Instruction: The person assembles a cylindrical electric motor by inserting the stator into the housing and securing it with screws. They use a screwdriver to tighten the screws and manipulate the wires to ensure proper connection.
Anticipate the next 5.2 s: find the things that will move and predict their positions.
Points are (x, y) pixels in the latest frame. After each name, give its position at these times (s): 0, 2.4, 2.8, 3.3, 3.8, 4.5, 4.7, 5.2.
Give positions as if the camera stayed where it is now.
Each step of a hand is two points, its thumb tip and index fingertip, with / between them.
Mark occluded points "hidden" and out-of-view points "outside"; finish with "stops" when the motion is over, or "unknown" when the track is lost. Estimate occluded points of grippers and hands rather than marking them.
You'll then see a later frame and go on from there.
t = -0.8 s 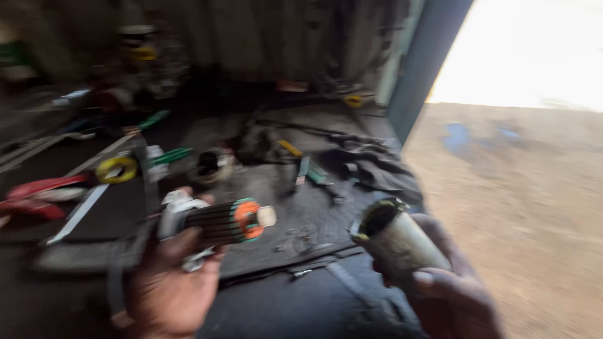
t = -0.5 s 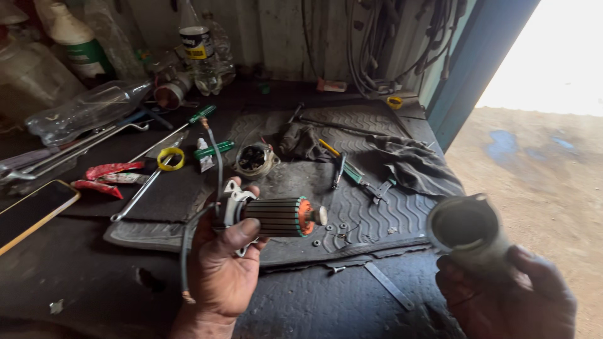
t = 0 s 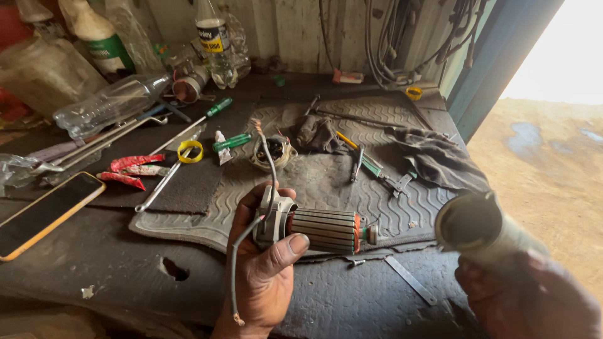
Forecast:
motor armature with end bracket and grey wires: (309, 227) hidden (316, 237) (319, 235) (326, 226) (327, 205) stops
cylindrical metal motor housing: (485, 234) (573, 266) (568, 261) (563, 253) (560, 246) (564, 244) (567, 247) (562, 249)
right hand: (531, 254)/(477, 226) outside/(510, 241) outside/(505, 239) (601, 248)/(498, 239) outside/(505, 235) outside/(512, 230) outside/(520, 225) (600, 252)/(525, 218)

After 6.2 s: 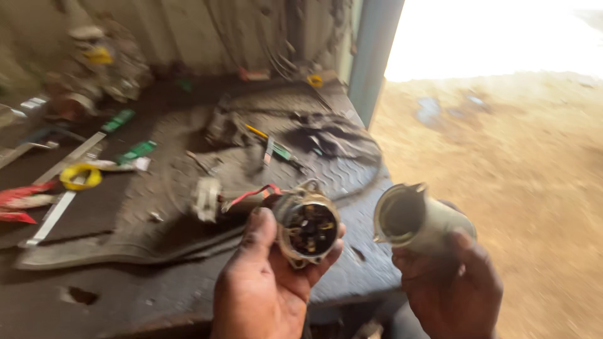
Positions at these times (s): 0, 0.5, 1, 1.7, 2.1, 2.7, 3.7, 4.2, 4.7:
cylindrical metal motor housing: (422, 222) (445, 302) (433, 320) (420, 316) (420, 320) (433, 320) (414, 298) outside outside
motor end cap with red wire: (308, 226) (374, 262) (362, 285) (355, 285) (353, 291) (364, 301) (349, 286) stops
left hand: (259, 212)/(293, 196) (363, 281)/(357, 236) (359, 305)/(358, 251) (335, 280)/(353, 247) (338, 286)/(354, 249) (354, 275)/(380, 255) (340, 254)/(378, 265) (342, 293)/(374, 251) (360, 330)/(373, 243)
right hand: (465, 235)/(442, 209) (427, 321)/(482, 281) outside/(472, 299) outside/(448, 285) outside/(452, 288) outside/(452, 287) (404, 331)/(437, 257) outside/(461, 328) outside/(464, 305)

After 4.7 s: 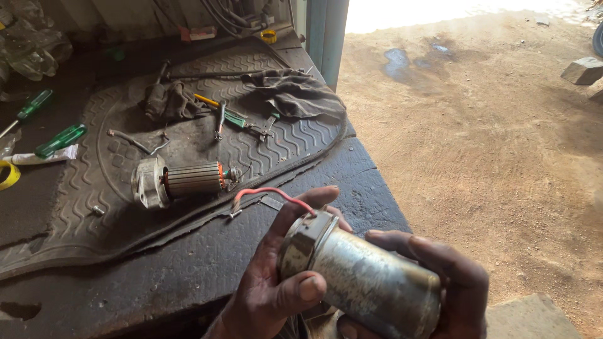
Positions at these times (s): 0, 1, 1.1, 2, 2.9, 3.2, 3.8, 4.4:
cylindrical metal motor housing: (375, 282) (391, 245) (390, 247) (389, 240) (398, 238) (398, 239) (409, 229) (407, 222)
motor end cap with red wire: (306, 245) (312, 177) (309, 179) (308, 190) (302, 189) (304, 190) (308, 193) (309, 195)
left hand: (313, 282)/(331, 194) (285, 167)/(322, 128) (279, 161)/(320, 129) (284, 172)/(321, 142) (268, 165)/(316, 144) (274, 164)/(317, 146) (280, 169)/(318, 150) (280, 168)/(320, 152)
right hand: (344, 312)/(422, 242) (365, 279)/(419, 226) (362, 280)/(419, 221) (359, 264)/(412, 207) (368, 260)/(422, 205) (369, 260)/(422, 206) (413, 263)/(419, 197) (428, 253)/(413, 189)

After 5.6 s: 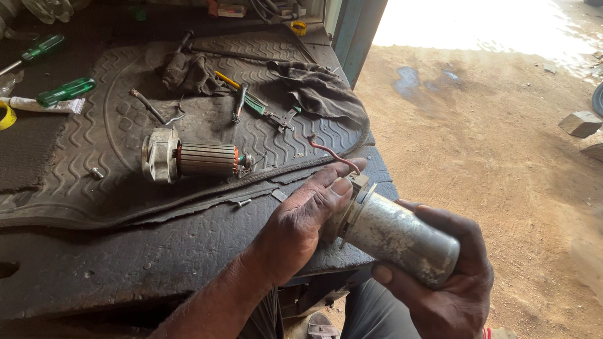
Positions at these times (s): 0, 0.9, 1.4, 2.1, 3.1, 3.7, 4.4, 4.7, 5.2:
cylindrical metal motor housing: (401, 239) (400, 240) (398, 248) (399, 256) (405, 251) (397, 248) (382, 223) (371, 217) (368, 202)
motor end cap with red wire: (346, 205) (346, 205) (346, 209) (346, 207) (352, 206) (352, 204) (332, 181) (328, 173) (328, 166)
left hand: (338, 187)/(360, 167) (342, 185)/(362, 168) (339, 188)/(364, 170) (337, 196)/(365, 168) (344, 198)/(369, 165) (346, 196)/(372, 173) (341, 179)/(343, 149) (334, 167)/(341, 151) (336, 159)/(344, 141)
right hand: (378, 269)/(416, 215) (380, 266)/(418, 216) (371, 274)/(419, 224) (369, 282)/(426, 230) (373, 276)/(428, 223) (361, 268)/(419, 225) (349, 256)/(438, 191) (339, 249)/(392, 190) (343, 238)/(384, 178)

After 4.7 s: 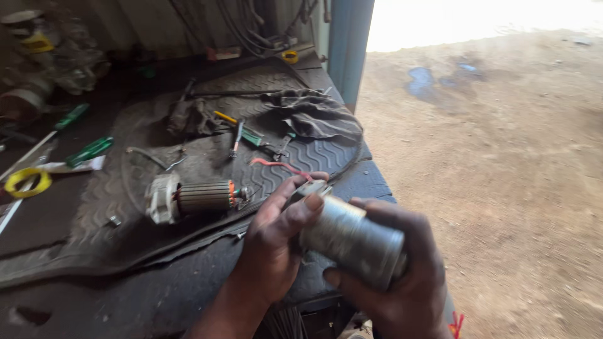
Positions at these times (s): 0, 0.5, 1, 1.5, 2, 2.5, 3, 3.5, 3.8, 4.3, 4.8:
cylindrical metal motor housing: (353, 241) (351, 226) (351, 231) (352, 241) (353, 237) (354, 241) (348, 246) (347, 244) (344, 242) (368, 229) (361, 230)
motor end cap with red wire: (309, 202) (310, 200) (306, 199) (313, 201) (307, 197) (295, 204) (288, 203) (289, 202) (294, 198) (59, 191) (89, 186)
left hand: (307, 199)/(323, 178) (307, 192)/(322, 169) (305, 192)/(322, 171) (286, 190)/(322, 168) (286, 186)/(321, 170) (316, 220)/(318, 175) (303, 206)/(314, 177) (299, 203)/(313, 178) (288, 192)/(308, 177) (60, 182)/(68, 169) (120, 182)/(75, 182)
right hand: (327, 277)/(370, 212) (330, 264)/(363, 200) (334, 266)/(366, 203) (332, 276)/(368, 213) (329, 272)/(368, 211) (329, 274)/(367, 214) (323, 277)/(362, 213) (324, 273)/(358, 215) (322, 276)/(362, 215) (347, 250)/(381, 202) (341, 255)/(371, 204)

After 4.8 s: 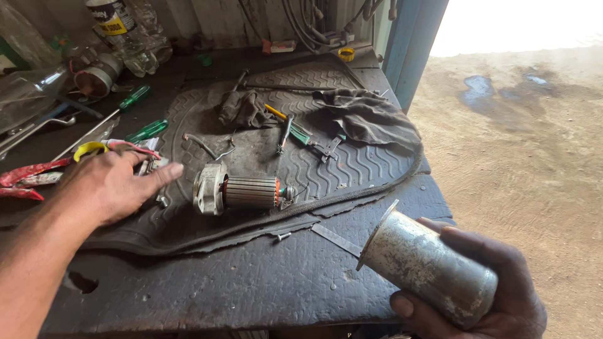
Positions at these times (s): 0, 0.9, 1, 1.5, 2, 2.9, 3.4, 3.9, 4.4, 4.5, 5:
motor armature with end bracket and grey wires: (239, 191) (239, 191) (238, 188) (246, 192) (240, 197) (301, 195) (290, 191) (286, 196) (296, 197) (294, 196) (293, 210)
cylindrical metal motor housing: (429, 264) (431, 267) (430, 266) (435, 265) (442, 238) (384, 209) (346, 217) (346, 224) (351, 224) (347, 224) (347, 229)
motor end cap with red wire: (151, 171) (162, 176) (163, 177) (172, 180) stops
left hand: (178, 170)/(138, 165) (224, 168)/(201, 175) (215, 162)/(207, 174) (242, 178)/(222, 165) (226, 180)/(232, 173) (286, 178)/(298, 175) (295, 190)/(303, 183) (289, 198)/(293, 174) (275, 193)/(297, 169) (275, 190)/(298, 168) (269, 187)/(306, 168)
right hand: (401, 288)/(444, 236) (401, 291)/(447, 238) (402, 291)/(447, 237) (408, 292)/(450, 236) (449, 266)/(461, 209) (376, 229)/(392, 186) (336, 242)/(351, 194) (335, 252)/(349, 199) (342, 251)/(352, 199) (339, 253)/(351, 201) (331, 263)/(345, 203)

